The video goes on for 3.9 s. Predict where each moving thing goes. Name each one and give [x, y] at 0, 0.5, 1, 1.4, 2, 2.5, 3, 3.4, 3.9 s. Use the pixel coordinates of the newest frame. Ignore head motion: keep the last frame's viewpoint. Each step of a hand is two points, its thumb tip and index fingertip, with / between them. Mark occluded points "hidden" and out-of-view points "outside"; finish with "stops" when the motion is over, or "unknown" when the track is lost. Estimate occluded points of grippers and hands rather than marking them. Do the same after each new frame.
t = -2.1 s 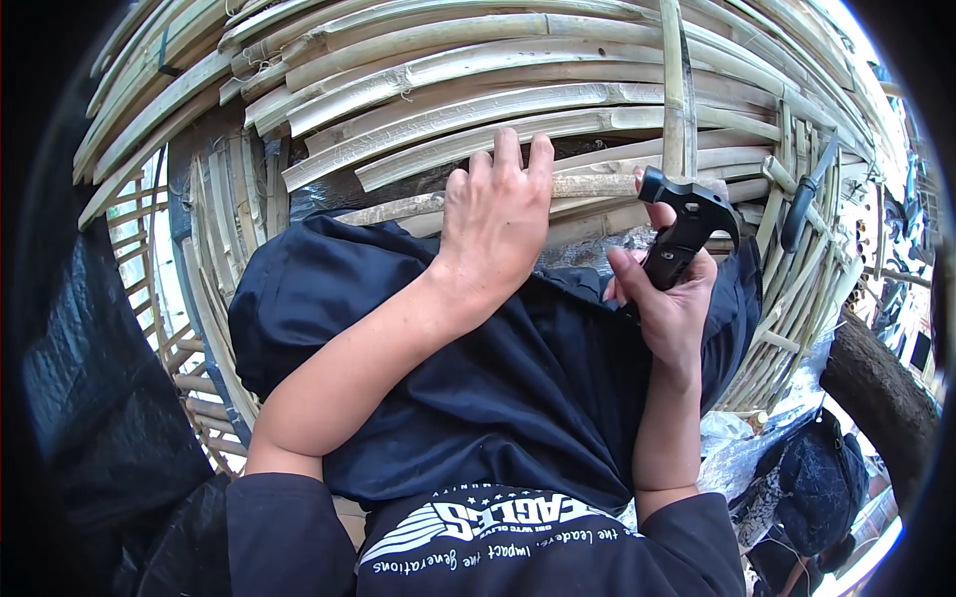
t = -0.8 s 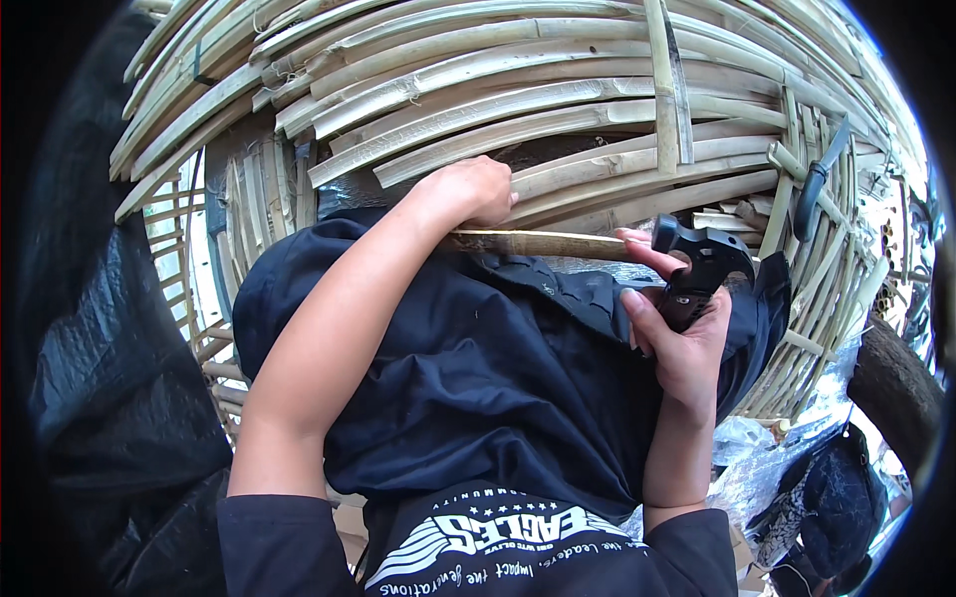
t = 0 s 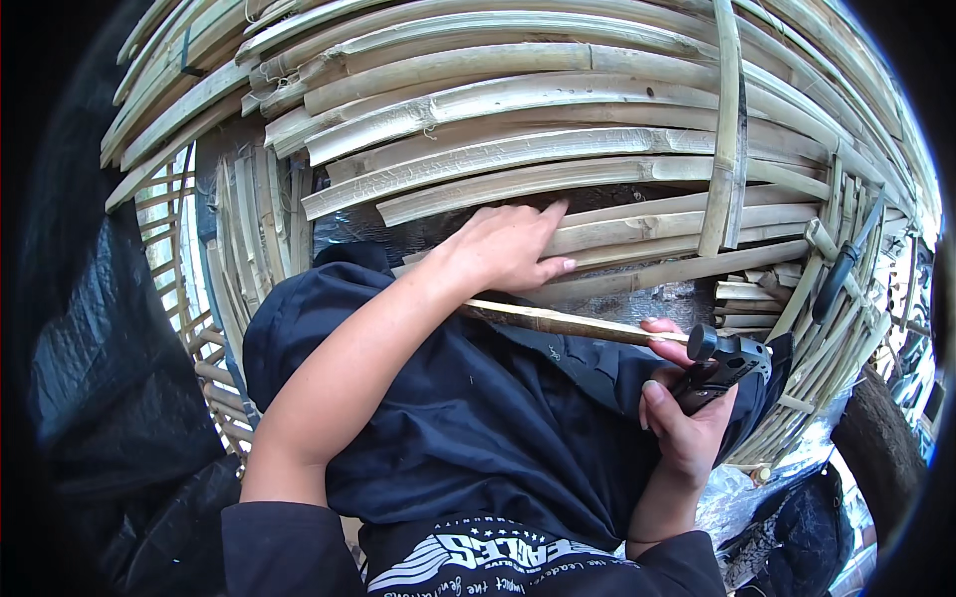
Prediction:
black claw hammer multitool: [714, 375] [713, 380] [712, 387] [705, 395] [713, 416] [714, 418] [718, 418] [718, 422] [727, 426]
thin split bamboo strip: [556, 322] [558, 320] [557, 323] [551, 329] [548, 339] [549, 340] [549, 343] [546, 349] [548, 359]
left hand: [574, 267]/[557, 202] [562, 197]/[544, 186] [531, 210]/[522, 200] [537, 213]/[526, 205] [531, 222]/[529, 217] [533, 215]/[527, 208] [525, 215]/[519, 211] [527, 219]/[521, 214] [546, 209]/[544, 217]
right hand: [641, 388]/[656, 341] [636, 391]/[657, 335] [639, 398]/[656, 339] [636, 413]/[652, 355] [630, 430]/[644, 373] [634, 434]/[640, 385] [638, 436]/[640, 387] [629, 441]/[642, 387] [642, 445]/[643, 398]

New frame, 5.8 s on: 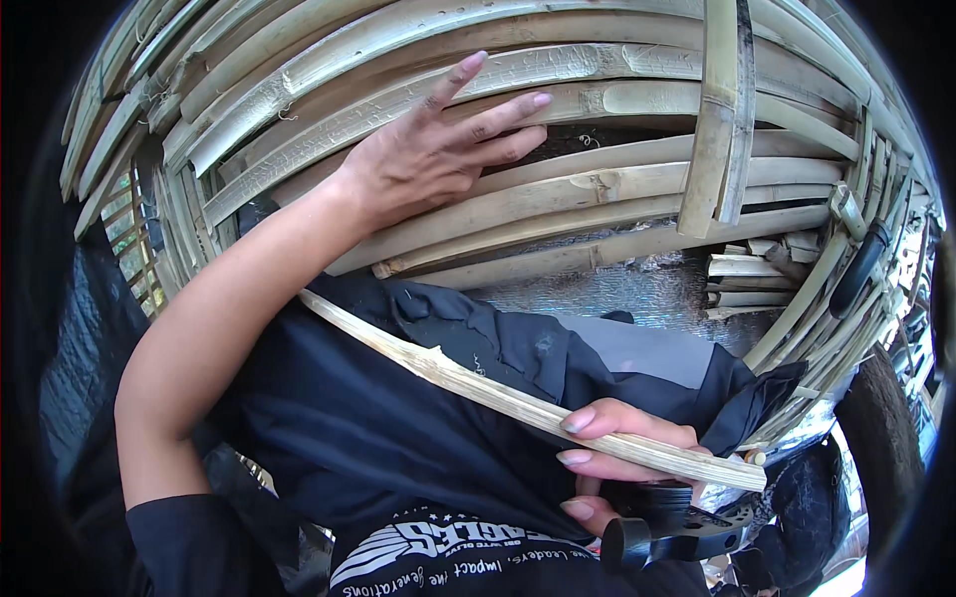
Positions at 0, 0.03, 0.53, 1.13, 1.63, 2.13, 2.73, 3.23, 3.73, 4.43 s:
black claw hammer multitool: [669, 530] [670, 531] [676, 517] [663, 495] [638, 497] [639, 454] [639, 438] [647, 438] [671, 463] [695, 472]
thin split bamboo strip: [475, 387] [476, 387] [478, 382] [474, 377] [499, 421] [488, 418] [501, 419] [498, 407] [511, 427] [580, 482]
left hand: [470, 158]/[523, 132] [470, 157]/[524, 132] [468, 159]/[499, 138] [470, 163]/[477, 154] [433, 170]/[444, 158] [390, 163]/[374, 149] [326, 154]/[332, 130] [325, 175]/[327, 161] [439, 205]/[423, 199] [432, 179]/[433, 157]
right hand: [559, 497]/[555, 451] [560, 499]/[556, 453] [567, 496]/[575, 449] [564, 487]/[569, 442] [559, 491]/[570, 460] [554, 468]/[565, 427] [550, 459]/[551, 421] [560, 448]/[561, 416] [579, 464]/[587, 431] [624, 492]/[648, 454]

